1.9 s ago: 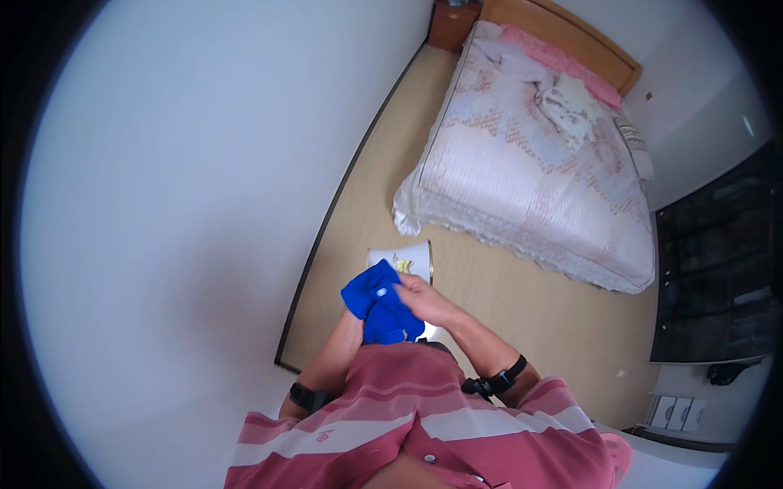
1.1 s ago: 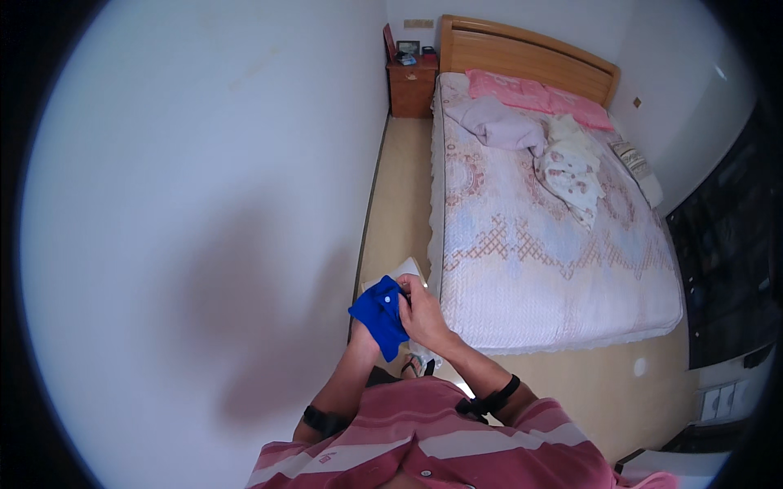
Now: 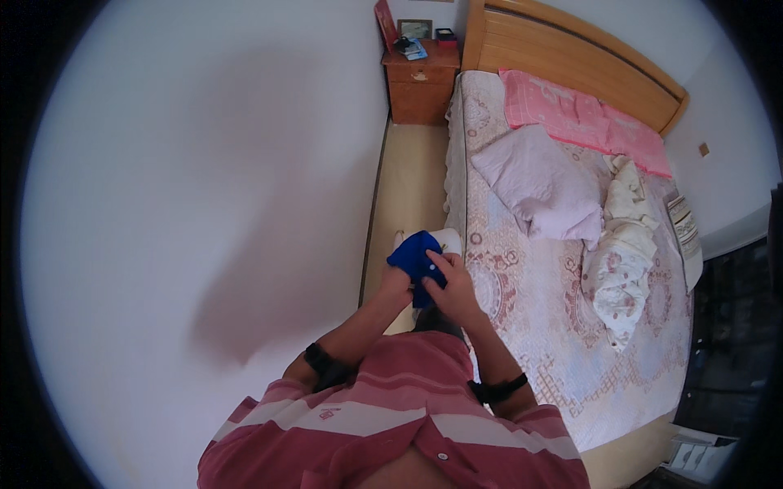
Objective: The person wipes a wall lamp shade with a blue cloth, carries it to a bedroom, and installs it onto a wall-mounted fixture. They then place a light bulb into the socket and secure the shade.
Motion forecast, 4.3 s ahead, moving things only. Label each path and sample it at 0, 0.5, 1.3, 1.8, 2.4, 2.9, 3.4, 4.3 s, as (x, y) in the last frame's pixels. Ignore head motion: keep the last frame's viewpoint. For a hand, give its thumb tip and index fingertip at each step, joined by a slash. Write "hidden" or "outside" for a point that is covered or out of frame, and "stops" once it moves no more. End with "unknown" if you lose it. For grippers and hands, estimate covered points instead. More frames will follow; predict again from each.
blue cloth: (420, 264) (473, 154) (453, 67) (450, 68) (431, 65) (433, 66) (454, 68) (407, 81)
white gold-rimmed lampshade: (444, 241) (440, 146) (416, 67) (422, 63) (414, 72) (408, 74) (409, 79) (401, 77)
white plastic retaining ring: hidden (426, 164) (406, 75) (415, 65) (408, 74) (403, 76) (401, 81) hidden
left hand: (416, 243)/(425, 243) (422, 139)/(426, 149) (404, 63)/(406, 70) (414, 61)/(416, 66) (406, 70)/(408, 75) (401, 72)/(404, 77) (400, 76)/(402, 82) (393, 77)/(397, 80)
right hand: (425, 279)/(429, 250) (485, 148)/(485, 141) (458, 61)/(460, 62) (453, 67)/(460, 65) (430, 67)/(432, 63) (434, 73)/(430, 70) (456, 73)/(454, 68) (417, 64)/(419, 68)

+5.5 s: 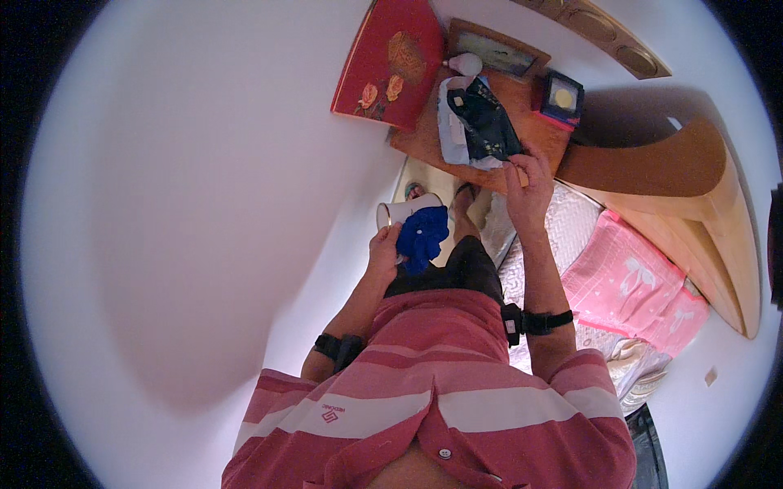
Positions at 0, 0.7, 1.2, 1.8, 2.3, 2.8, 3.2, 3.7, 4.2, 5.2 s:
blue cloth: (422, 237) (428, 253) (423, 252) (421, 251) (432, 237) (433, 234) (432, 238) (433, 208) (455, 115) (453, 117)
white gold-rimmed lampshade: (406, 214) (416, 226) (414, 225) (411, 226) (421, 210) (421, 207) (421, 210) (406, 194) (410, 199) (428, 194)
white light bulb: (465, 65) (465, 65) (465, 65) (465, 65) (465, 65) (465, 65) (465, 65) (465, 65) (465, 65) (532, 114)
light blue wet wipes pack: (462, 122) (462, 122) (462, 122) (463, 128) (521, 148) (519, 140) stops
dark green tissue pack: (485, 121) (484, 135) (457, 122) (461, 125) (518, 150) (497, 177) (503, 197) (548, 153) stops
left hand: (396, 224)/(403, 227) (410, 236)/(415, 243) (402, 236)/(407, 240) (398, 237)/(403, 241) (408, 219)/(413, 224) (409, 217)/(413, 221) (409, 221)/(412, 225) (402, 203)/(410, 205) (388, 206)/(393, 213) (407, 204)/(414, 211)
right hand: (506, 168)/(508, 161) (514, 161)/(518, 152) (477, 152)/(488, 143) (487, 159)/(486, 150) (556, 169)/(556, 152) (523, 192)/(522, 180) (529, 204)/(528, 191) (469, 223)/(474, 186) (452, 140)/(459, 113) (526, 135)/(542, 109)

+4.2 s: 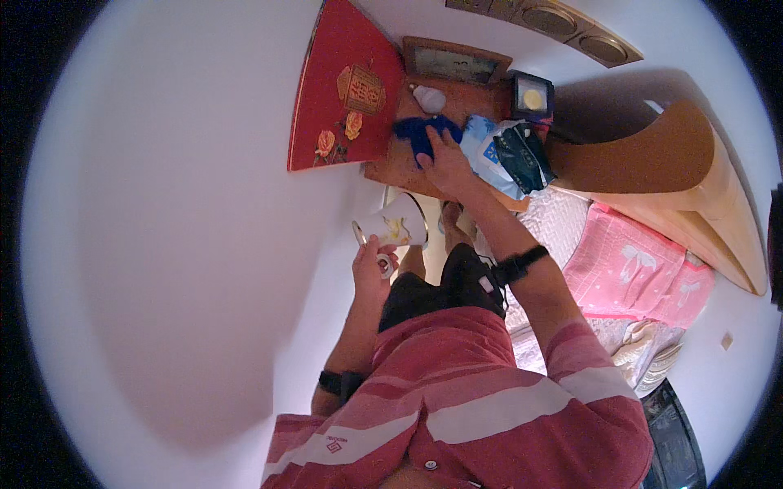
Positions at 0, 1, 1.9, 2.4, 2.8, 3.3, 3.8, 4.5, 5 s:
blue cloth: (423, 136) (421, 138) (421, 138) (423, 132) (473, 109) (424, 109) (397, 176) (494, 202) (423, 169)
white gold-rimmed lampshade: (391, 226) (408, 220) (411, 206) (394, 225) (409, 226) (401, 231) (398, 243) (398, 245) (395, 239)
white light bulb: (429, 99) (501, 118) (429, 245) (405, 262) (418, 264) (412, 266) (406, 278) (404, 282) (406, 276)
left hand: (371, 236)/(377, 242) (389, 233)/(396, 239) (406, 221)/(407, 223) (384, 239)/(387, 238) (397, 242)/(399, 239) (392, 246)/(395, 244) (389, 256)/(392, 255) (387, 256)/(390, 253) (388, 248)/(391, 246)
right hand: (425, 160)/(428, 131) (498, 144)/(512, 114) (435, 245)/(429, 231) (409, 150)/(402, 129) (455, 116)/(458, 107) (417, 118)/(411, 101) (392, 189)/(382, 172) (495, 203)/(501, 195) (434, 174)/(441, 164)

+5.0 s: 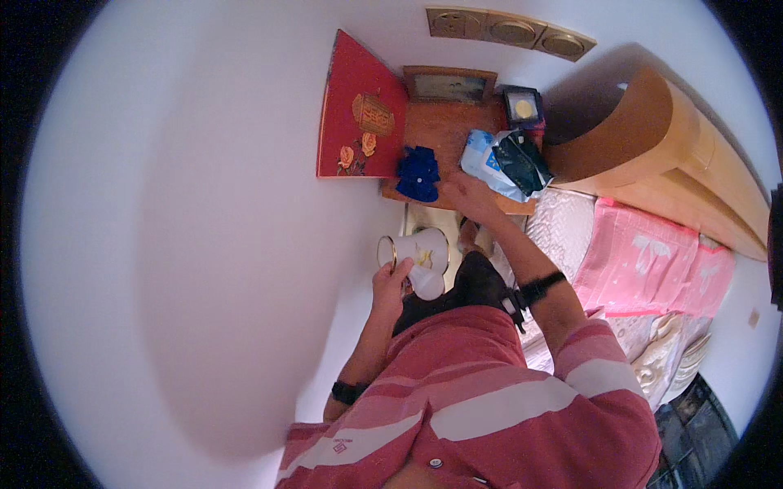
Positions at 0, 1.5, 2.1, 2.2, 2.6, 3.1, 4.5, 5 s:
white gold-rimmed lampshade: (414, 252) (433, 145) (429, 127) (429, 128) (430, 129) (432, 130) (583, 171) (638, 155)
white light bulb: (426, 282) (454, 181) (499, 189) (500, 194) (473, 126) (469, 130) (484, 129) (484, 129)
left hand: (407, 260)/(410, 260) (446, 155)/(438, 160) (439, 135)/(430, 137) (440, 136)/(430, 136) (439, 143)/(430, 141) (441, 147)/(435, 144) (570, 221)/(559, 211) (619, 213)/(608, 203)
right hand: (443, 189)/(449, 180) (466, 173)/(464, 166) (505, 190)/(506, 183) (504, 192)/(507, 184) (479, 137)/(489, 117) (475, 131)/(480, 121) (641, 189)/(622, 189) (701, 177)/(682, 189)

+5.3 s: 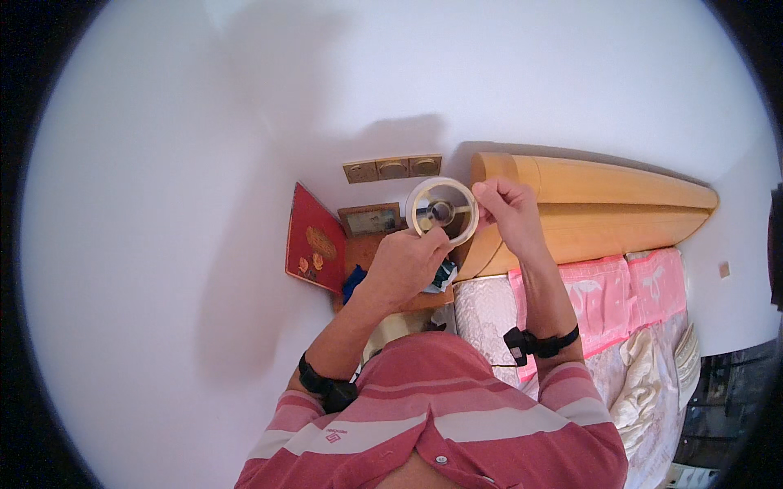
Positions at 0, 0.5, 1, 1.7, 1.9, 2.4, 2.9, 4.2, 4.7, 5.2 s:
white gold-rimmed lampshade: (442, 213) (438, 189) (456, 139) hidden hidden hidden hidden hidden hidden hidden
left hand: (447, 247)/(439, 243) (440, 220)/(429, 218) (442, 196)/(447, 169) unknown
right hand: (477, 188)/(475, 202) (460, 224)/(476, 162) (446, 195)/(473, 97) unknown

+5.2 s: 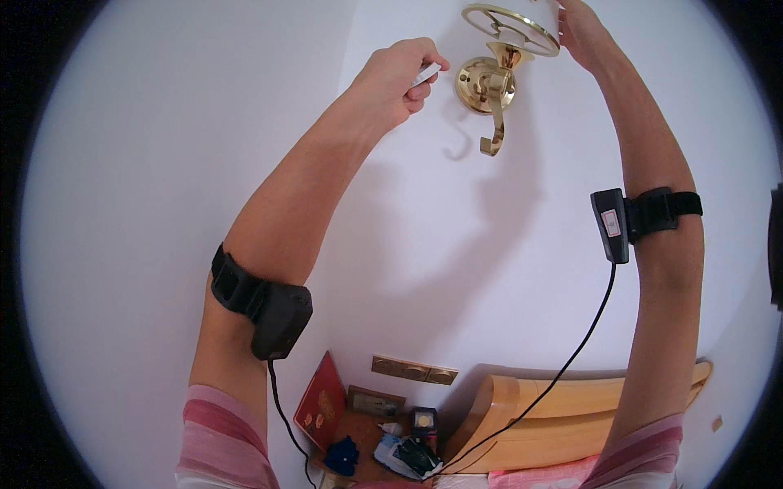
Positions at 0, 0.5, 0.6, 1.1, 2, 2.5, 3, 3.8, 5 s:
white gold-rimmed lampshade: (514, 22) (515, 27) (513, 27) (506, 36) (508, 52) (508, 52) (508, 52) hidden hidden
white plastic retaining ring: (427, 75) (449, 74) (452, 74) (449, 65) (473, 71) (542, 94) (555, 81) (525, 42) hidden
left hand: (443, 45)/(442, 64) (467, 54)/(449, 62) (467, 54)/(447, 65) (457, 47)/(446, 56) (456, 54)/(456, 58) (546, 87)/(526, 76) (510, 80)/(500, 65) (522, 49)/(523, 47) (507, 29)/(509, 29)
right hand: outside outside outside outside/(498, 2) (551, 41)/(550, 32) (551, 112)/(549, 98) (570, 107)/(571, 99) (546, 65)/(552, 57) (514, 53)/(512, 42)

